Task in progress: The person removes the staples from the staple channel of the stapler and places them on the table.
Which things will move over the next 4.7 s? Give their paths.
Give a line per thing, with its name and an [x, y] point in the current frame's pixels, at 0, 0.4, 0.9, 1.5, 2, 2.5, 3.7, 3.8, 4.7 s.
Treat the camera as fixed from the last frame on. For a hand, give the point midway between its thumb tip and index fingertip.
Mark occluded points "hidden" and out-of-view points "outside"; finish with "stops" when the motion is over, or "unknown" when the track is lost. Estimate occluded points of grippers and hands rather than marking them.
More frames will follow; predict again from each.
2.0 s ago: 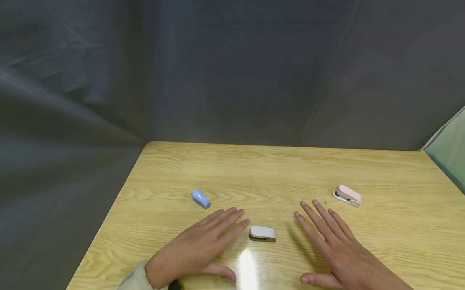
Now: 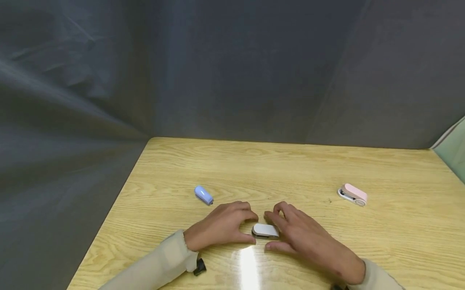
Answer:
right hand: [270, 233] [270, 232] [268, 233] [269, 234] [269, 233] [272, 231] [279, 232] [279, 231] [287, 223]

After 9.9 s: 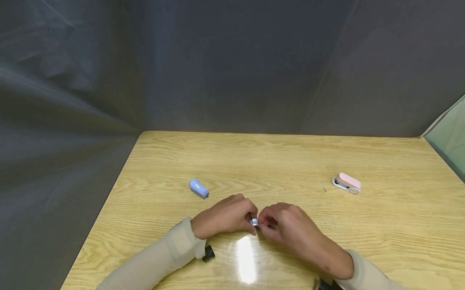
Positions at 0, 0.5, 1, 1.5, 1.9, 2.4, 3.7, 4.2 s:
white and gray stapler: [254, 222] [259, 223] [270, 221] [270, 222] [270, 222] [270, 222] [279, 217] [279, 217]
left hand: [260, 230] [258, 230] [259, 230] [258, 229] [259, 230] [259, 230] [241, 214] [222, 202]
right hand: [266, 224] [269, 235] [272, 248] [274, 254] [273, 257] [274, 258] [251, 240] [235, 223]

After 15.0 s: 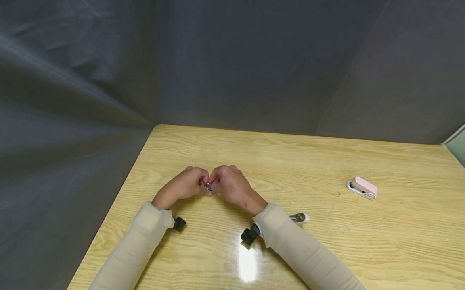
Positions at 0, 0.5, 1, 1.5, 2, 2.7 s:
blue stapler: [208, 188] [207, 189] [206, 187] [213, 190] [212, 188] [223, 185]
small silver staple strip: hidden hidden hidden [209, 185] [216, 198] hidden
right hand: [216, 186] [216, 185] [215, 187] [217, 184] [225, 196] [236, 207]

